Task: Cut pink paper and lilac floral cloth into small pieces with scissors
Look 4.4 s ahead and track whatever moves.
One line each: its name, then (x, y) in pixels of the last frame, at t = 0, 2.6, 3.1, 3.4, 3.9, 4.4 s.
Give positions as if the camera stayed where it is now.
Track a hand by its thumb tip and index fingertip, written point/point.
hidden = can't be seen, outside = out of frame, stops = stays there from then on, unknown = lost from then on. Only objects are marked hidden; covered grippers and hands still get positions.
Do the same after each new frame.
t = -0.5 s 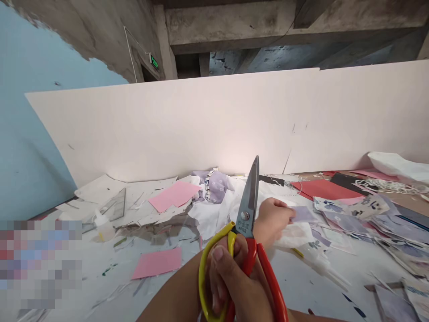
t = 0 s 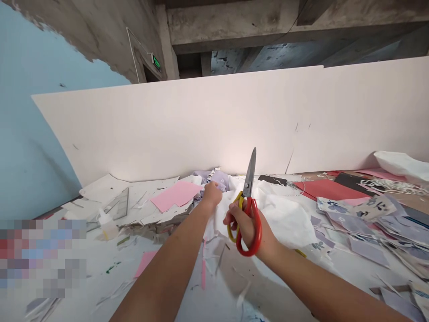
red and yellow handled scissors: (246, 204) (334, 115) (307, 105) (273, 144) (251, 170) (245, 194)
lilac floral cloth bundle: (216, 182) (223, 164) (226, 172) (228, 155) (207, 217) (215, 210)
left hand: (222, 186)/(219, 183) (176, 134)/(179, 128) (194, 183)/(195, 180) (155, 129)/(160, 126) (191, 192)/(197, 178) (197, 209)/(201, 212)
right hand: (230, 205)/(229, 221) (305, 113)/(309, 107) (280, 97)/(274, 100) unknown

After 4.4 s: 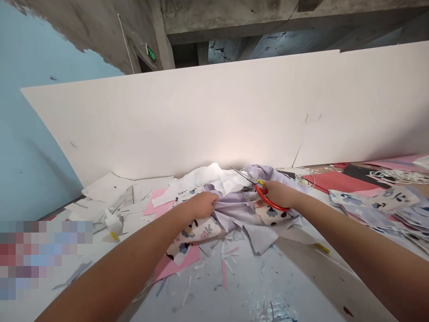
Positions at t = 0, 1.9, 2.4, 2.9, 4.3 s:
red and yellow handled scissors: (261, 190) hidden (252, 183) (257, 183) (254, 205)
lilac floral cloth bundle: (235, 207) (227, 198) (228, 197) (231, 196) (230, 208)
left hand: (211, 206)/(214, 209) (235, 230)/(231, 218) (236, 226)/(230, 218) (212, 204)/(219, 204) (221, 229)/(213, 204)

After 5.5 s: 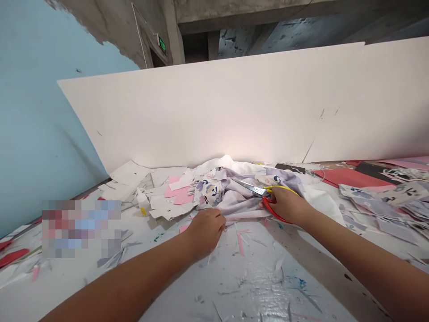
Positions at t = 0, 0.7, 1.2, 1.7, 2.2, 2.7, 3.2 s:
red and yellow handled scissors: (264, 193) (262, 178) (262, 176) (255, 213) (261, 213) (278, 216) (261, 202)
left hand: (223, 225)/(223, 231) (218, 243)/(219, 255) (200, 232)/(214, 230) (229, 220)/(235, 221) (227, 215)/(232, 213) (226, 218)/(229, 205) (230, 230)/(229, 221)
right hand: (262, 201)/(272, 203) (259, 187)/(268, 182) (258, 183)/(270, 187) (250, 233)/(259, 223) (267, 230)/(266, 226) (289, 227)/(295, 227) (264, 210)/(270, 211)

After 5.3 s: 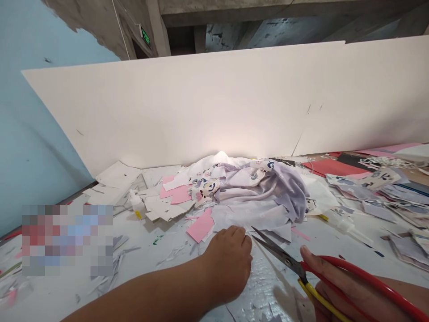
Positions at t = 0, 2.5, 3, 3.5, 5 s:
left hand: (251, 257)/(254, 242) (255, 256)/(260, 234) (255, 256)/(257, 232) (256, 257)/(258, 235) (242, 228)/(247, 218)

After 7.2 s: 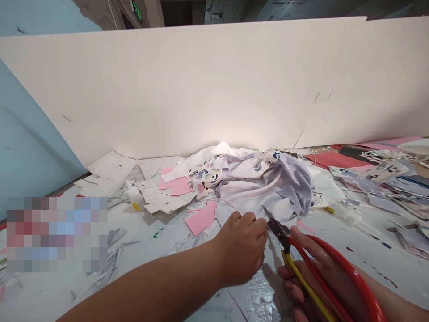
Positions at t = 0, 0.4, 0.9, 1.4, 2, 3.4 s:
red and yellow handled scissors: (290, 248) (287, 251) (291, 248) (286, 241) (281, 240) (280, 237)
right hand: (288, 238)/(290, 270) (278, 247)/(288, 279) (287, 241)/(291, 277) (282, 236)/(289, 267) (275, 241)/(283, 266) (273, 228)/(283, 260)

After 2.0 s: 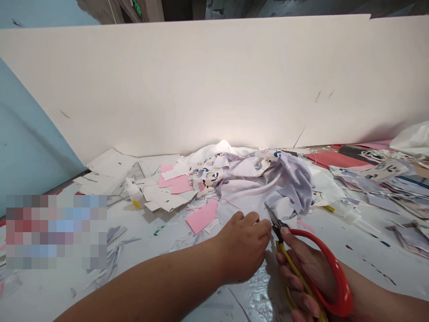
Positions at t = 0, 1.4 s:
right hand: (276, 239)/(285, 264) (274, 226)/(285, 258)

